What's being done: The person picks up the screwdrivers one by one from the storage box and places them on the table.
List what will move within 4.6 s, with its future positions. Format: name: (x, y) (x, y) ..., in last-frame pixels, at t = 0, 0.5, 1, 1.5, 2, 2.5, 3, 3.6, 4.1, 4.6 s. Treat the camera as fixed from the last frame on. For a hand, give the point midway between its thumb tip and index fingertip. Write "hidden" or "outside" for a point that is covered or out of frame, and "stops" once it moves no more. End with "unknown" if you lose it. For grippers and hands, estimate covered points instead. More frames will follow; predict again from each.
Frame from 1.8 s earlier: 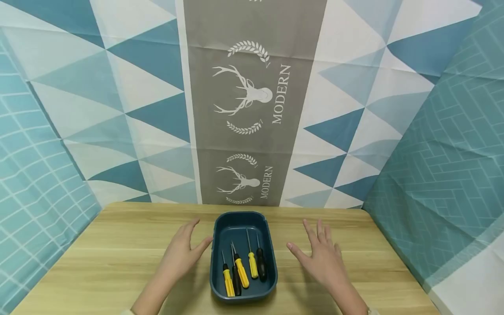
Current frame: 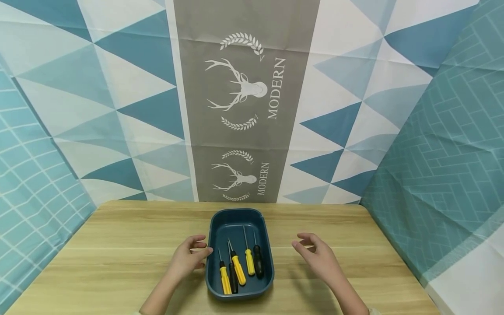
right hand: (291, 240) (289, 241) (290, 243) (288, 243) (283, 243) (276, 244) (271, 247) (266, 249) (258, 251) (249, 254)

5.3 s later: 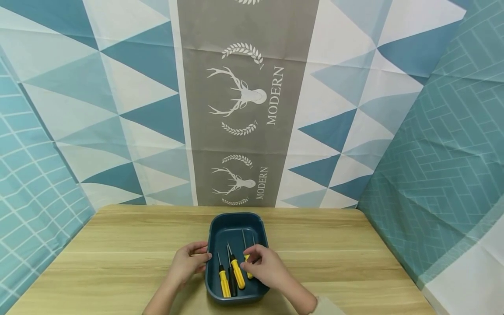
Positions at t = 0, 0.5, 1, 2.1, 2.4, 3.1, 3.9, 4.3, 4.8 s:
right hand: (236, 264) (230, 269) (227, 269) (226, 269) (227, 268) (229, 268) (229, 269) (229, 271) (231, 274)

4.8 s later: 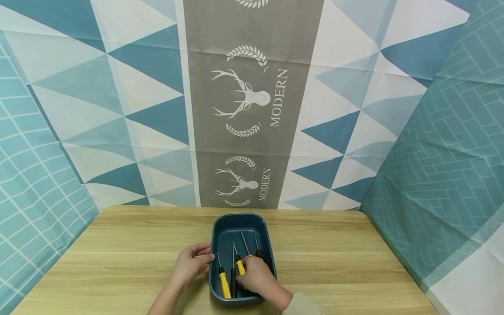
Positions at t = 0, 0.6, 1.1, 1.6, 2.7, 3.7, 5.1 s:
right hand: (234, 275) (235, 282) (237, 283) (235, 284) (231, 275) (230, 273) (236, 265)

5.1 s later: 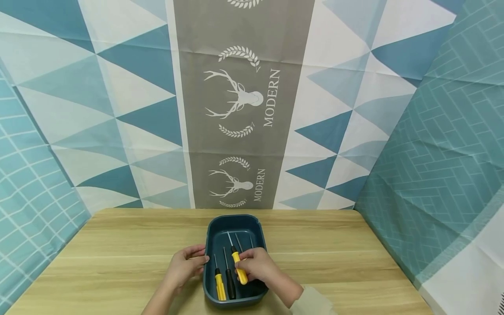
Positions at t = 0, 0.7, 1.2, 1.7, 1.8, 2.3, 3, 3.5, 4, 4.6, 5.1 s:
yellow screwdriver with black collar: (238, 260) (244, 257) (251, 254) (257, 252) (259, 252) (263, 251) (268, 250) (272, 249) (277, 251) (280, 254) (282, 257)
right hand: (230, 267) (237, 262) (244, 259) (251, 257) (252, 257) (256, 256) (261, 255) (265, 254) (271, 256) (274, 259) (277, 261)

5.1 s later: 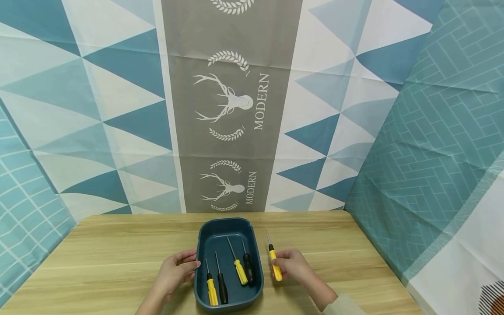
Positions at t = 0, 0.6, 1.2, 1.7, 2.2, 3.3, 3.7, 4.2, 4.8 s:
right hand: (269, 264) (272, 266) (272, 269) (272, 270) stops

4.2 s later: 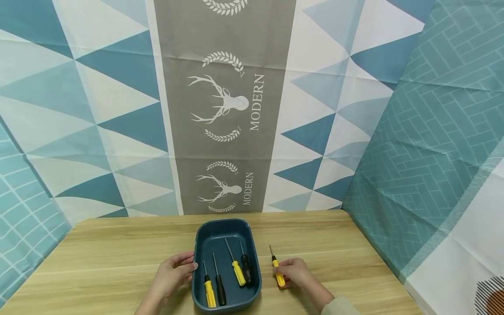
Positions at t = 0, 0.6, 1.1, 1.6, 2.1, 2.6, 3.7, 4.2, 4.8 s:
right hand: (272, 273) (271, 274) (269, 274) (269, 275) (270, 275) (273, 270) (272, 259) (269, 256) (263, 256)

